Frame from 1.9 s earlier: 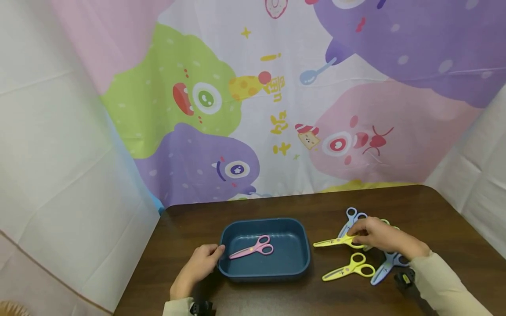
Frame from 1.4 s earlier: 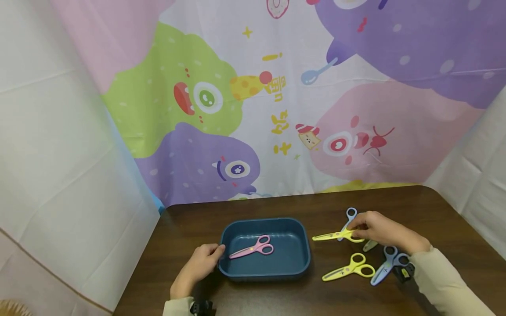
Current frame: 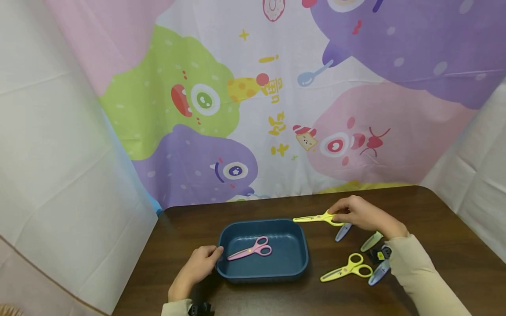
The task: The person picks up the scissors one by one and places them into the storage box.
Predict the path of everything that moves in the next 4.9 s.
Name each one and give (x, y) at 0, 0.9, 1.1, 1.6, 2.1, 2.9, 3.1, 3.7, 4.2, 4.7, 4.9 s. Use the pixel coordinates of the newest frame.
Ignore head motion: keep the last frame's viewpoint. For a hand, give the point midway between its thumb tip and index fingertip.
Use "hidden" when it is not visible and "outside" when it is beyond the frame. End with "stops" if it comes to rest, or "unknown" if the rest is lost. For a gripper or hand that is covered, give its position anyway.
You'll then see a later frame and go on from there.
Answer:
yellow scissors: (323, 218) (301, 219) (297, 219) (290, 222) (284, 227) (276, 233) (274, 235) (266, 241) (261, 245) (259, 248) (255, 250)
right hand: (324, 214) (305, 215) (302, 215) (294, 218) (288, 222) (280, 226) (278, 227) (270, 232) (265, 235) (261, 239) (259, 240)

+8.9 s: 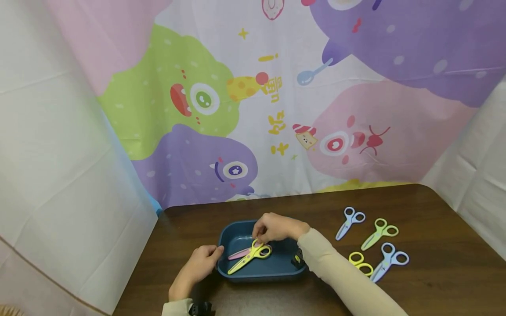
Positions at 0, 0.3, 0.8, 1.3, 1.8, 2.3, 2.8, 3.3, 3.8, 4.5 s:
right hand: (253, 237) (252, 233) (253, 232) (256, 232) (267, 234) (277, 233) (289, 223) (312, 213) (333, 205) (339, 208)

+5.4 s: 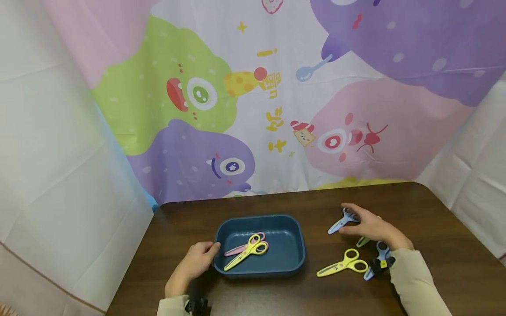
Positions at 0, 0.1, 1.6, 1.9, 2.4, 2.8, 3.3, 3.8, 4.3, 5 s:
right hand: (333, 213) (333, 214) (344, 213) (346, 217) (345, 219) (345, 222) (347, 224) (347, 223) (346, 218) (342, 213)

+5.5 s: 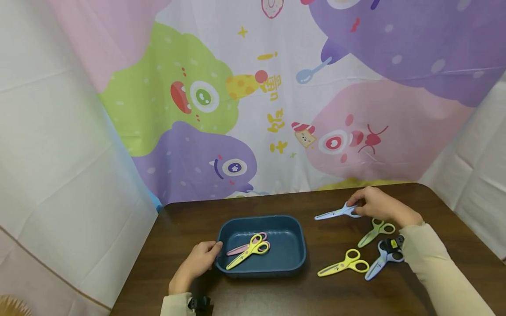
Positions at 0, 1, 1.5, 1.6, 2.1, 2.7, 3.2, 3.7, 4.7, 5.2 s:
light blue scissors: (342, 212) (331, 200) (319, 201) (317, 202) (308, 204) (294, 210) (284, 215) (276, 218) (261, 225) (257, 228)
right hand: (343, 207) (333, 196) (322, 197) (320, 198) (312, 199) (299, 205) (289, 209) (281, 212) (266, 217) (262, 219)

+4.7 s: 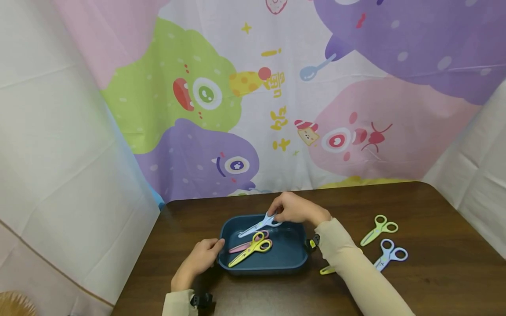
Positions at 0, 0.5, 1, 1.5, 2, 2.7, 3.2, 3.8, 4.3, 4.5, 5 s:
light blue scissors: (263, 223) (259, 226) (255, 237) (256, 245) (256, 246) stops
right hand: (268, 215) (264, 218) (260, 227) (260, 234) (259, 235) (256, 231) (255, 226) (259, 223) (266, 222) (270, 222) (276, 223)

